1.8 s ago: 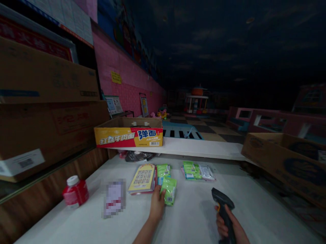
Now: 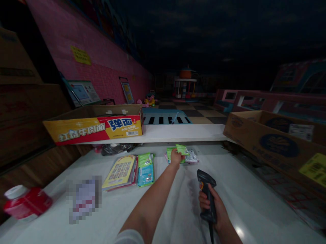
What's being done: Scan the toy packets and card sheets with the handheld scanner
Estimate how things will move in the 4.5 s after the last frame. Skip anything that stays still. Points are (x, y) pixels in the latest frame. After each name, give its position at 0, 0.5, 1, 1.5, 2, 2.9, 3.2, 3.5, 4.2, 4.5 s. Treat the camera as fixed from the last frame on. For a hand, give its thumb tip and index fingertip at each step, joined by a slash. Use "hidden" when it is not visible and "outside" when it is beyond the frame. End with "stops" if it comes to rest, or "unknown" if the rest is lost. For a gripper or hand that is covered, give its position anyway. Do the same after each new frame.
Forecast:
black handheld barcode scanner: (207, 191) (209, 193) (209, 195) (209, 196) (212, 200) (173, 222) (175, 219) (201, 200) (209, 191) (209, 192)
green toy packet: (182, 150) (180, 157) (180, 157) (180, 157) (180, 157) (180, 157) (180, 157) (180, 157) hidden hidden
blue toy packet: (146, 175) (146, 175) (146, 175) (150, 177) (153, 183) (143, 181) (143, 181) (146, 182) (186, 151) (189, 154)
left hand: (181, 153)/(180, 150) (172, 159)/(172, 161) (152, 188)/(152, 177) (151, 187)/(150, 181) (154, 196)/(149, 179) (140, 184)/(142, 182) (139, 184)/(141, 182) (142, 184)/(142, 183) (186, 154)/(183, 152) (185, 156)/(184, 155)
right hand: (207, 184)/(202, 187) (208, 186)/(203, 189) (207, 188)/(204, 190) (208, 189)/(206, 194) (210, 197)/(210, 201) (166, 221)/(168, 222) (167, 220)/(171, 223) (199, 195)/(194, 198) (209, 186)/(206, 193) (210, 185)/(207, 193)

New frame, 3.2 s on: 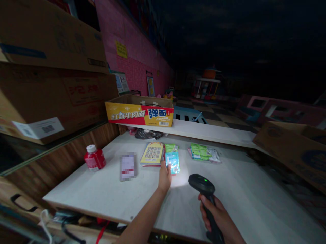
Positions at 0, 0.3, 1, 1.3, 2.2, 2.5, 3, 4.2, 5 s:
black handheld barcode scanner: (206, 197) (227, 191) (234, 186) (235, 187) (236, 191) (235, 190) (224, 191) (234, 190) (231, 187)
blue toy packet: (173, 163) (176, 164) (211, 147) (213, 151) stops
green toy packet: hidden hidden (171, 160) (171, 160) (173, 159) (178, 163) (175, 165) (186, 163) (198, 148)
left hand: (170, 165)/(170, 163) (173, 164)/(171, 164) (211, 150)/(208, 147) (207, 152)/(207, 151) (180, 170)/(178, 161) (179, 170)/(177, 164) (172, 164)/(172, 164) (183, 160)/(179, 163) (192, 148)/(191, 147)
right hand: (200, 195)/(200, 199) (226, 185)/(219, 188) (235, 182)/(230, 187) (236, 181)/(231, 188) (236, 185)/(231, 186) (235, 185)/(230, 186) (223, 184)/(217, 187) (235, 184)/(230, 187) (232, 182)/(226, 187)

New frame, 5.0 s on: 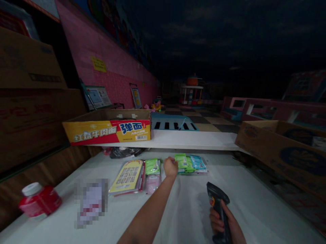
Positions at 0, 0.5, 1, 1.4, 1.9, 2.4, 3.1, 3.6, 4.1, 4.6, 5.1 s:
black handheld barcode scanner: (219, 206) (219, 208) (219, 209) (205, 218) (194, 229) (217, 213) (218, 206) (218, 205) (218, 206) (219, 209) (218, 212)
green toy packet: (153, 166) (154, 165) (158, 169) (155, 183) (155, 183) (159, 187) (189, 158) (194, 157) (194, 161) stops
white toy packet: hidden hidden hidden (154, 166) (154, 166) (154, 166) (154, 166) (154, 166) (154, 166) (158, 169) (162, 175)
left hand: (175, 161)/(174, 160) (160, 175)/(157, 170) (156, 176)/(154, 170) (150, 186)/(152, 181) (151, 185)/(153, 181) (154, 185)/(155, 188) (190, 162)/(189, 160) (192, 160)/(191, 158) (180, 158)/(179, 159) (163, 176)/(160, 172) (157, 180)/(158, 176)
right hand: (219, 199)/(214, 207) (219, 201)/(213, 204) (219, 201)/(213, 204) (201, 208)/(197, 211) (187, 227)/(188, 230) (217, 204)/(210, 208) (219, 197)/(212, 201) (218, 196)/(211, 201) (218, 198)/(213, 202) (218, 200)/(212, 203) (218, 204)/(211, 206)

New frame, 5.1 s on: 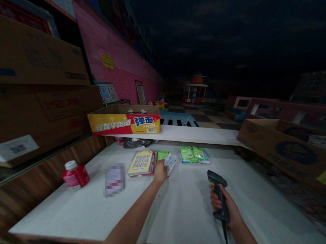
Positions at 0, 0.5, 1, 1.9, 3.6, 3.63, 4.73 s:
black handheld barcode scanner: (219, 191) (199, 202) (212, 193) (220, 187) (221, 190) (221, 190) (209, 196)
white toy packet: (170, 163) (170, 174) (170, 175) (191, 150) (193, 152) stops
green toy packet: (162, 156) (162, 156) (162, 156) (162, 156) hidden hidden (167, 169)
left hand: (166, 167)/(167, 163) (164, 173)/(168, 174) (165, 172)/(167, 173) (190, 150)/(189, 152) unknown
right hand: (218, 185)/(212, 187) (194, 203)/(195, 204) (210, 187)/(205, 192) (222, 181)/(216, 186) (221, 184)/(216, 187) (221, 184)/(216, 187) (206, 190)/(202, 194)

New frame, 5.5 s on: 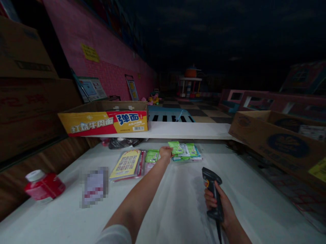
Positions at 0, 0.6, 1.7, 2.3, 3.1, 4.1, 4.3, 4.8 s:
black handheld barcode scanner: (213, 189) (213, 189) (206, 197) (191, 217) (212, 192) (212, 187) stops
pink toy packet: (149, 167) (149, 167) (158, 179) (155, 174) (160, 177) (189, 146) (188, 148) (190, 149)
left hand: (174, 147)/(173, 148) (170, 152)/(172, 152) (154, 175)/(157, 171) (150, 174)/(150, 174) (155, 170)/(154, 173) (186, 147)/(185, 144) (184, 148)/(182, 146) (162, 163)/(159, 158)
right hand: (214, 182)/(208, 186) (213, 183)/(208, 186) (203, 189)/(199, 193) (184, 215)/(185, 218) (211, 184)/(206, 187) (211, 179)/(206, 183) (211, 180)/(207, 183) (212, 182)/(207, 185)

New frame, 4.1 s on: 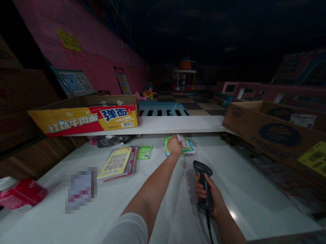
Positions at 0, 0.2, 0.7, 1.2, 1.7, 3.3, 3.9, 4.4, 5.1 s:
black handheld barcode scanner: (204, 182) (204, 182) (204, 183) (204, 185) (184, 202) (206, 181) (205, 181) (206, 182) (207, 187)
green toy packet: (145, 152) (145, 152) (145, 153) (153, 160) (146, 171) (174, 142) stops
left hand: (179, 142)/(177, 139) (177, 143)/(175, 141) (154, 160)/(151, 156) (151, 167)/(147, 160) (140, 174)/(140, 176) (174, 143)/(173, 143) (174, 145)/(172, 143) (173, 150)/(175, 146) (104, 178)/(100, 174)
right hand: (203, 174)/(198, 178) (203, 174)/(199, 178) (204, 177)/(199, 179) (204, 178)/(199, 181) (180, 196)/(178, 195) (205, 174)/(202, 179) (205, 173)/(202, 180) (205, 174)/(201, 178) (206, 184)/(203, 183)

